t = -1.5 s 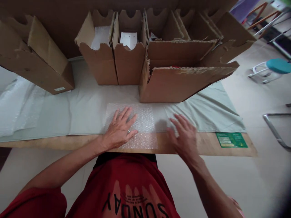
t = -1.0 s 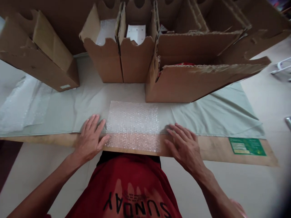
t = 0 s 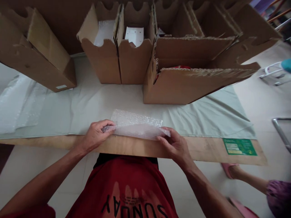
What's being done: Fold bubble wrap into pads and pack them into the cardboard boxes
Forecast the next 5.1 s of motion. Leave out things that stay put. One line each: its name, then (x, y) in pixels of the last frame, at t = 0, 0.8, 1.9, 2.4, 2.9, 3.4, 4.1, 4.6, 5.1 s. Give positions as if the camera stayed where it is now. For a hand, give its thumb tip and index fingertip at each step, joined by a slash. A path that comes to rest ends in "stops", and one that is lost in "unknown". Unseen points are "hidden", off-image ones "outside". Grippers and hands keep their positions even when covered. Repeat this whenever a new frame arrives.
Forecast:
small bubble wrap sheet: (137, 125) (137, 126) (138, 129) (136, 126) (129, 112) (126, 119) (126, 114) (126, 114) (125, 112)
left hand: (114, 128)/(115, 127) (118, 120)/(117, 111) (119, 120)/(114, 121) (116, 113)/(118, 108) (128, 124)/(131, 119) (124, 134)/(129, 127) (115, 119)/(117, 115) (114, 119)/(115, 110) (116, 118)/(115, 110)
right hand: (158, 136)/(159, 128) (161, 128)/(162, 133) (160, 129)/(160, 129) (158, 130)/(159, 131) (145, 122)/(144, 108) (139, 130)/(136, 128) (132, 120)/(134, 120) (133, 119)/(133, 110) (129, 124)/(124, 121)

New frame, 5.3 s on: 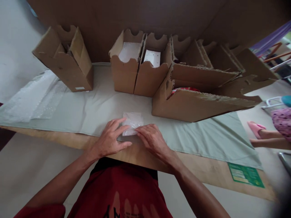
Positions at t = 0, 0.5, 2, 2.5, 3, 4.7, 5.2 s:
small bubble wrap sheet: (132, 123) (132, 127) (247, 85) hidden hidden hidden hidden
cardboard box with red packets: (201, 95) (201, 95) (206, 101) (207, 97) (196, 102) (133, 107) (93, 99)
left hand: (129, 137)/(130, 127) (125, 126)/(128, 121) (194, 102)/(199, 102) (191, 104)/(197, 105) (178, 107)/(165, 86) unknown
right hand: (138, 132)/(133, 132) (137, 128)/(135, 121) (270, 78)/(271, 81) (205, 96)/(206, 98) (229, 116)/(226, 104) (158, 116)/(157, 105) (117, 91)/(121, 86)

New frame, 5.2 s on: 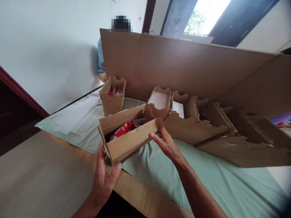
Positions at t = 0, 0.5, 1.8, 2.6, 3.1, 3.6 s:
cardboard box with red packets: (130, 134) (121, 124) (134, 108) (136, 101) stops
cardboard box with white label: (114, 95) (114, 95) (114, 95) (114, 95) (114, 95) (119, 126)
left hand: (116, 162)/(106, 145) (121, 163)/(107, 146) (138, 134)/(130, 117) (87, 127)/(87, 121) (80, 127)/(79, 121) (83, 131)/(77, 121)
right hand: (150, 133)/(150, 126) (141, 120)/(146, 109) (136, 139)/(135, 131) (132, 140)/(130, 139) (117, 101)/(115, 91) (137, 132)/(134, 135)

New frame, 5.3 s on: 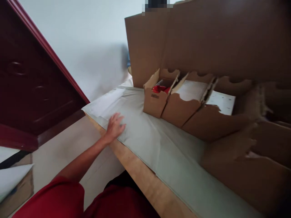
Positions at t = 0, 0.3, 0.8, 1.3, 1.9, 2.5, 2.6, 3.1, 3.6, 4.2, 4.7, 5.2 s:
long bubble wrap sheet: (105, 103) (105, 103) (107, 102) (133, 132) (151, 153) (153, 158) (153, 157) (152, 157) (153, 158) (162, 170) (160, 167) (158, 169)
left hand: (124, 124)/(124, 117) (105, 112)/(105, 108) (103, 107)/(101, 105) (152, 133)/(152, 136) (136, 145)/(138, 139) (146, 155)/(152, 151) (145, 153)/(150, 149) (147, 163)/(152, 156) (151, 168)/(155, 155) (147, 137)/(150, 135) (153, 170)/(164, 160) (148, 173)/(159, 161)

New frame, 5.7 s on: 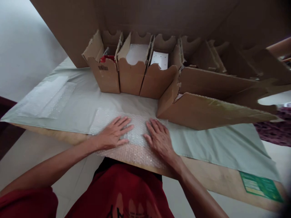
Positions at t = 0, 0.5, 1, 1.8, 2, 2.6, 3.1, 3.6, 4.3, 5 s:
long bubble wrap sheet: (130, 137) (130, 140) (131, 146) (139, 141) (138, 139) (134, 138) (139, 140) (139, 135) (134, 136) (130, 116)
left hand: (126, 139)/(132, 126) (100, 153)/(104, 136) (95, 152)/(105, 149) (102, 132)/(101, 132) (103, 132)/(102, 128) (115, 137)/(119, 127) (100, 128)/(96, 127) (113, 100)/(115, 100) (123, 152)/(134, 143) (124, 133)/(124, 118)
right hand: (147, 133)/(147, 123) (165, 173)/(167, 154) (164, 175)/(163, 177) (177, 157)/(176, 153) (173, 153)/(175, 145) (162, 148)/(161, 142) (171, 140)/(171, 135) (166, 162)/(164, 145) (151, 170)/(140, 158) (135, 124)/(138, 111)

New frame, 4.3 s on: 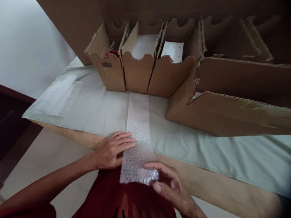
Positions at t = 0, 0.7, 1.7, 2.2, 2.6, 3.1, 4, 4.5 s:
cardboard box with white label: (232, 100) (232, 100) (232, 100) (232, 100) (232, 100) (232, 100) (232, 100) (239, 109)
long bubble wrap sheet: (138, 139) (135, 117) (132, 122) (133, 118) (130, 118) (135, 135) (180, 154) hidden
left hand: (126, 155)/(138, 146) (128, 134)/(128, 119) (124, 139)/(130, 136) (124, 125)/(124, 116) (126, 127)/(126, 118) (126, 131)/(127, 125) (160, 147)/(172, 151) (214, 109)/(232, 110)
right hand: (154, 182)/(143, 165) (139, 127)/(144, 111) (140, 144)/(138, 134) (140, 123)/(140, 113) (139, 131)/(133, 129) (140, 131)/(140, 126) (180, 159)/(181, 137) unknown

